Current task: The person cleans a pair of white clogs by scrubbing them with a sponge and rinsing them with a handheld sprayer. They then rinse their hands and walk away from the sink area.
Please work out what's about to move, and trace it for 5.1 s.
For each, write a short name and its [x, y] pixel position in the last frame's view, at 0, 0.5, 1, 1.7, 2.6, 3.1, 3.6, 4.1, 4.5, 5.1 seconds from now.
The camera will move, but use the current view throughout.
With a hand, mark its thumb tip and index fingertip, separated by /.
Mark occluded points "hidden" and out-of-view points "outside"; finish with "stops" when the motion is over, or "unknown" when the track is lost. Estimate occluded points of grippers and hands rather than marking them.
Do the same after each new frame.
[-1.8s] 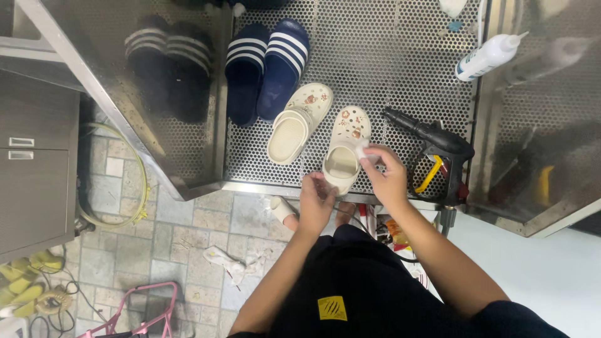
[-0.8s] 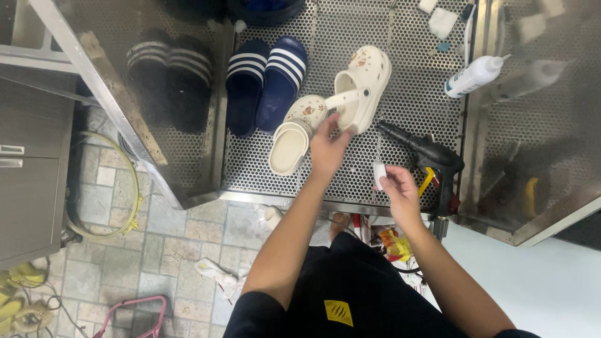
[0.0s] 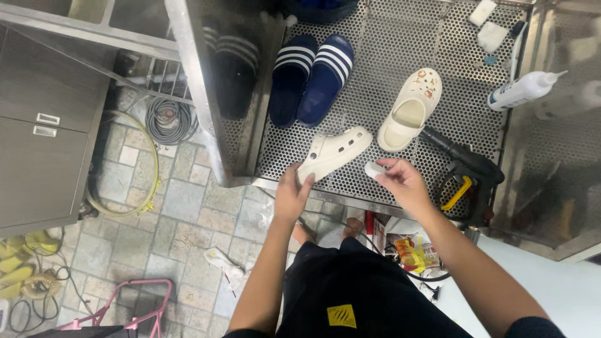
white clog with charms: [333, 154] [336, 167] [328, 167] [313, 176] [322, 172] [321, 171] [321, 169] [319, 167] stops
small white sponge: [374, 170] [360, 158] [307, 194] [309, 189] [322, 182] [311, 185] [307, 183] [325, 175] [327, 185] [315, 183]
left hand: [314, 177]/[300, 164] [320, 199]/[308, 184] [308, 208]/[300, 191] [301, 213]/[295, 185] [308, 205]/[307, 181] [306, 205]/[306, 181] [304, 204]/[304, 181] [308, 199]/[305, 180] [314, 199]/[311, 178] [315, 196]/[312, 174]
right hand: [381, 178]/[388, 176] [356, 164]/[361, 154] [305, 203]/[306, 192] [306, 194]/[309, 185] [321, 182]/[320, 174] [322, 190]/[315, 188] [321, 188]/[314, 185] [319, 181]/[323, 170] [316, 185]/[320, 177] [316, 186]/[317, 180]

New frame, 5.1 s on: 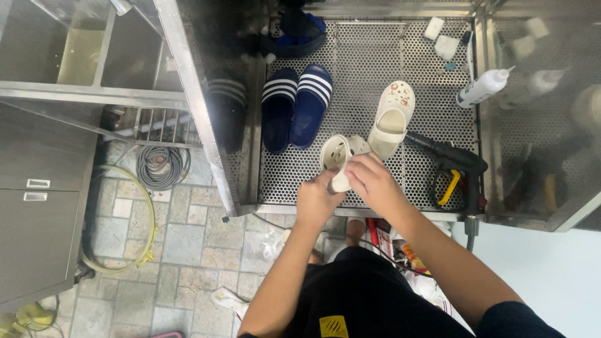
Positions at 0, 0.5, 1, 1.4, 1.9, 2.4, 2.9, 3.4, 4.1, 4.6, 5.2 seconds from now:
white clog with charms: [342, 159] [344, 159] [343, 155] [341, 157] [336, 160] [338, 162] [338, 163] [332, 161] [333, 160] [338, 164] [328, 181]
small white sponge: [347, 169] [356, 161] [344, 170] [346, 165] [336, 179] [345, 164] [344, 164] [353, 159] [358, 176] [369, 165] [367, 177]
left hand: [344, 188]/[338, 167] [344, 188]/[339, 168] [343, 191]/[339, 171] [340, 194]/[337, 173] [331, 190]/[326, 172] [337, 190]/[329, 177] [339, 188]/[330, 175] [349, 183]/[337, 171] [352, 185]/[343, 172] [356, 186]/[352, 161] [351, 197]/[348, 176]
right hand: [348, 172]/[348, 166] [355, 165]/[356, 160] [349, 174]/[350, 168] [351, 171]/[353, 165] [349, 182]/[347, 181] [355, 172]/[346, 169] [357, 166]/[348, 162] [357, 163]/[358, 154] [359, 178]/[360, 171] [370, 167]/[372, 163] [368, 175]/[369, 171]

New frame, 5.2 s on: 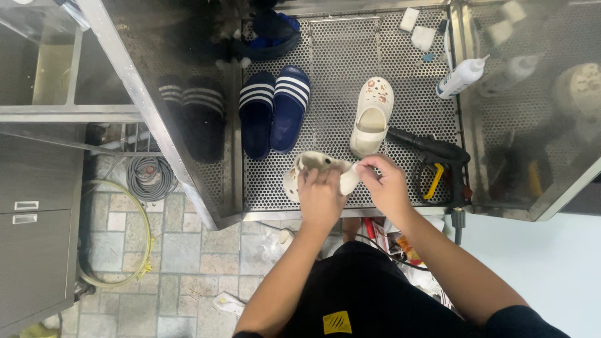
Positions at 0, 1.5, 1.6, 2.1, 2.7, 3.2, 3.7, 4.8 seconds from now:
white clog with charms: [319, 175] [305, 179] [305, 180] [307, 179] [306, 178] [308, 177] [299, 182] [315, 185]
small white sponge: [358, 169] hidden hidden hidden hidden [333, 156] [361, 175] [417, 133]
left hand: [343, 190]/[339, 169] [312, 196]/[286, 170] [313, 199]/[286, 172] [312, 197]/[284, 170] [312, 198]/[284, 170] [311, 199]/[283, 171] [292, 207]/[293, 187] [303, 197]/[319, 166]
right hand: [358, 167]/[359, 163] [310, 194]/[308, 187] [318, 178]/[316, 174] [314, 188]/[310, 182] [319, 188]/[317, 180] [336, 165]/[336, 159] [368, 170]/[361, 166] [414, 137]/[425, 133]

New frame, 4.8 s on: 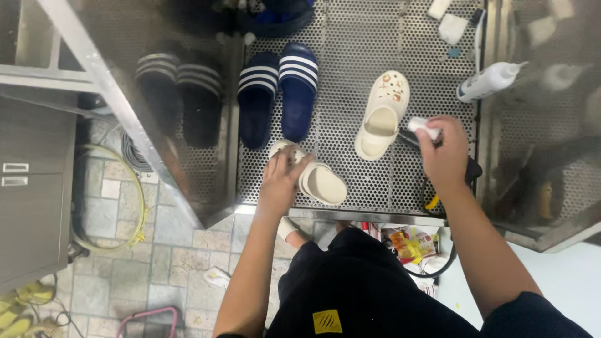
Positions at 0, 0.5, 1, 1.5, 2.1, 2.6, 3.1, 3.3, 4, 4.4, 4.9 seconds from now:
white clog with charms: [382, 115] [382, 115] [382, 115] [395, 80] [393, 70] [388, 73] [393, 55] [394, 53] [397, 61] stops
white clog with charms: [309, 175] [307, 168] [325, 87] [340, 79] [343, 90] [347, 76] [356, 39] stops
small white sponge: [422, 128] [452, 93] stops
black spray gun with yellow trigger: [467, 167] [439, 151] [434, 152] [452, 168] [423, 163] [455, 151] [463, 149] [459, 150] [445, 143] [435, 133] [429, 132]
left hand: [296, 187]/[314, 156] [307, 164]/[319, 149] [330, 87]/[346, 75] [372, 123]/[374, 82] [375, 81]/[379, 60] [366, 88]/[354, 80] [354, 107]/[369, 79] [354, 107]/[371, 79] [381, 121]/[394, 98] [378, 127]/[394, 100] [381, 131]/[394, 103]
right hand: [419, 132]/[430, 127] [446, 163]/[478, 153] [433, 184]/[437, 177] [443, 201]/[433, 192] [409, 193]/[408, 189] [439, 178]/[431, 183] [442, 173]/[441, 184] [439, 172]/[439, 181] [424, 164]/[424, 172] [414, 154]/[413, 162] [409, 153]/[408, 157]

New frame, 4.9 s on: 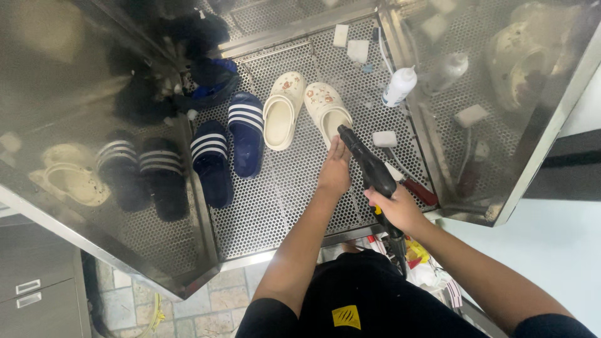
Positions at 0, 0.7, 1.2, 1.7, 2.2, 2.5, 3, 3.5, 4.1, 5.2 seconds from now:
white clog with charms: [328, 114] [322, 118] [322, 118] [322, 118] [322, 118] [322, 118] [322, 118] [316, 122] [297, 105] [266, 75]
white clog with charms: [283, 110] [284, 134] [288, 134] [288, 136] [275, 133] [277, 129] [279, 131] [282, 125] [242, 105] [223, 79]
black spray gun with yellow trigger: [376, 173] [363, 181] [369, 187] [371, 187] [380, 191] [380, 190] [411, 170] [398, 146] [395, 152] [395, 152]
left hand: [343, 172]/[348, 143] [316, 168]/[307, 152] [293, 149]/[275, 127] [289, 152]/[275, 129] [292, 163]/[277, 147] [296, 160]/[281, 145] [310, 159]/[292, 144] [308, 123]/[294, 127] [283, 127]/[272, 116] [259, 84]/[244, 91]
right hand: [368, 193]/[369, 195] [356, 209]/[357, 209] [358, 217]/[364, 222] [363, 217]/[364, 216] [372, 221]/[378, 224] [370, 218]/[374, 222] [394, 196]/[392, 191] [410, 158]/[432, 140] [346, 189]/[352, 165] [349, 212]/[346, 194]

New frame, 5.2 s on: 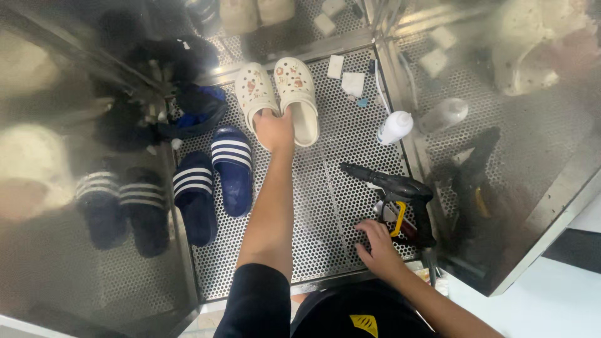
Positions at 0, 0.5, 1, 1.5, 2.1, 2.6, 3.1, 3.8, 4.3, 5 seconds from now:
white clog with charms: [257, 98] [258, 90] [258, 92] [268, 153] hidden hidden hidden hidden hidden hidden
left hand: [288, 106]/[272, 111] [289, 104]/[273, 108] [294, 111]/[277, 112] [263, 286]/[267, 295] outside outside outside outside/[18, 185] [52, 83]/[51, 75] [93, 118]/[103, 115]
right hand: [360, 245]/[359, 226] [356, 243]/[355, 229] [352, 240]/[353, 227] [334, 256]/[348, 251] outside outside outside [118, 199]/[114, 200] [121, 137]/[117, 140] [135, 127]/[133, 129]

